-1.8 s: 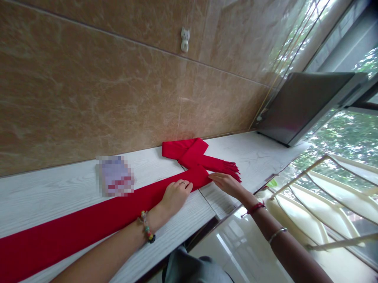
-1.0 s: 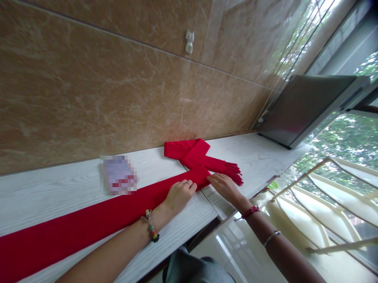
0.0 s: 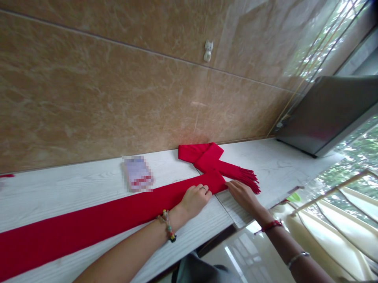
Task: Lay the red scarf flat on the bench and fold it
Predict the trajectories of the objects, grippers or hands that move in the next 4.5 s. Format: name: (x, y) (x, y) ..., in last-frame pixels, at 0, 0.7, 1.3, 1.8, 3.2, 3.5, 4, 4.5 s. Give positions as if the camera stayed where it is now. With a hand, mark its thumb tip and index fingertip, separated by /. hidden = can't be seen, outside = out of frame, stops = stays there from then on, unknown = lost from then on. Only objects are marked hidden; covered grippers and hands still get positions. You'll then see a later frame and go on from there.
long red scarf folded into a strip: (100, 222) (83, 229) (79, 231) (77, 230) (69, 235) (74, 231) stops
left hand: (206, 197)/(208, 196) (157, 212)/(166, 206) (150, 215)/(158, 211) (150, 216)/(158, 212) (129, 227)/(137, 223) (132, 224)/(139, 209) (131, 226)/(138, 206) (130, 225)/(138, 205)
right hand: (230, 187)/(226, 189) (213, 191)/(211, 195) (205, 197)/(200, 198) (180, 207)/(178, 209) (150, 214)/(144, 201) (151, 215)/(144, 199) (143, 223)/(140, 201) (145, 219)/(142, 198)

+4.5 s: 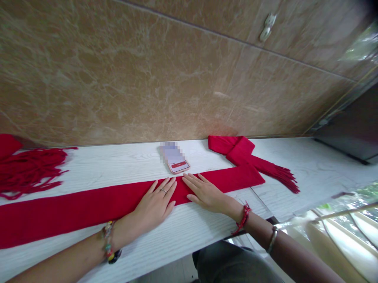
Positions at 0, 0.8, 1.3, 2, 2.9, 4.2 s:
long red scarf folded into a strip: (131, 198) (133, 196) (134, 195) (134, 199) (130, 201) (141, 206)
left hand: (174, 200)/(177, 184) (170, 200)/(176, 185) (170, 204)/(176, 189) (201, 205)/(203, 187) (173, 209)/(174, 189) outside
right hand: (187, 197)/(182, 179) (216, 189)/(209, 173) (249, 181)/(245, 170) (231, 183)/(224, 172) (215, 188)/(208, 177) (156, 220)/(146, 202)

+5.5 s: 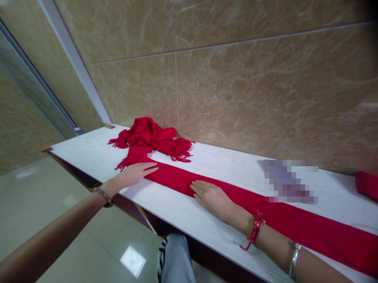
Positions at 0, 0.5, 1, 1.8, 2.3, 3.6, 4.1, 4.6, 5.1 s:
left hand: (143, 172)/(158, 170) (137, 171)/(153, 169) (133, 172)/(150, 170) (159, 178)/(167, 170) (161, 174)/(166, 165) (131, 166)/(140, 156) (119, 162)/(128, 151) (122, 159)/(133, 153) (126, 167)/(134, 166)
right hand: (195, 194)/(189, 187) (198, 194)/(191, 189) (198, 196)/(192, 194) (194, 207)/(186, 192) (194, 207)/(186, 192) unknown

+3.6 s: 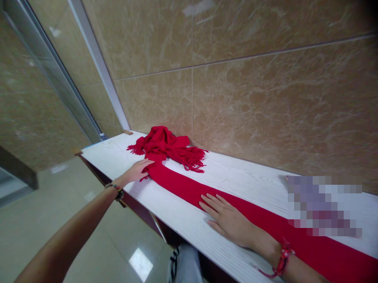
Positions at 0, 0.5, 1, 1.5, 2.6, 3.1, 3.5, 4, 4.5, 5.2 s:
left hand: (147, 172)/(155, 163) (137, 167)/(145, 158) (140, 165)/(149, 160) (143, 172)/(149, 172) (144, 170)/(151, 169) (146, 169)/(154, 167) (142, 170)/(149, 168) (140, 172)/(145, 171) (137, 173)/(140, 173) (132, 171)/(134, 174)

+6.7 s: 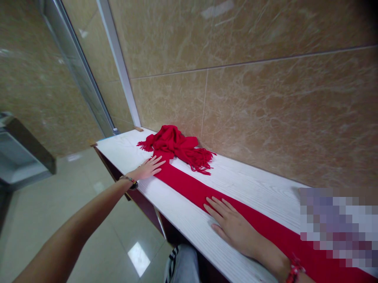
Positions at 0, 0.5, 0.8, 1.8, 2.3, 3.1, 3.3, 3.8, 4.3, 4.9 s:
long red scarf folded into a strip: (258, 222) (257, 221) (257, 223) (255, 225) (255, 226) (256, 227) (256, 226) (255, 226) (255, 225) (267, 232)
left hand: (158, 168)/(163, 162) (168, 176)/(175, 169) (174, 177)/(181, 168) (159, 175)/(161, 176) (158, 172)/(161, 174) (158, 178)/(161, 178) (159, 175)/(161, 177) (160, 174)/(162, 176) (159, 174)/(164, 175) (178, 180)/(185, 172)
right hand: (211, 224)/(203, 206) (211, 225)/(202, 207) (205, 213)/(201, 195) (176, 184)/(176, 187) (177, 183)/(175, 185) (177, 186)/(175, 187) (178, 186)/(176, 187) (176, 189)/(171, 185) (172, 189)/(170, 180) (186, 193)/(193, 178)

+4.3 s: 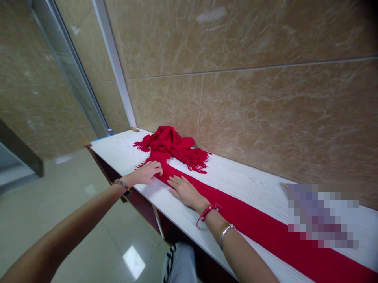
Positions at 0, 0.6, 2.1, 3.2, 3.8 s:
long red scarf folded into a strip: (248, 219) (259, 225) (258, 222) (264, 225) (264, 225)
left hand: (157, 174)/(162, 175) (176, 179)/(182, 172) (236, 214)/(242, 202) (287, 227)/(284, 210) (301, 250)/(306, 234)
right hand: (170, 188)/(168, 180) (184, 191)/(190, 177) outside (353, 218)/(335, 203) (342, 224)/(330, 204)

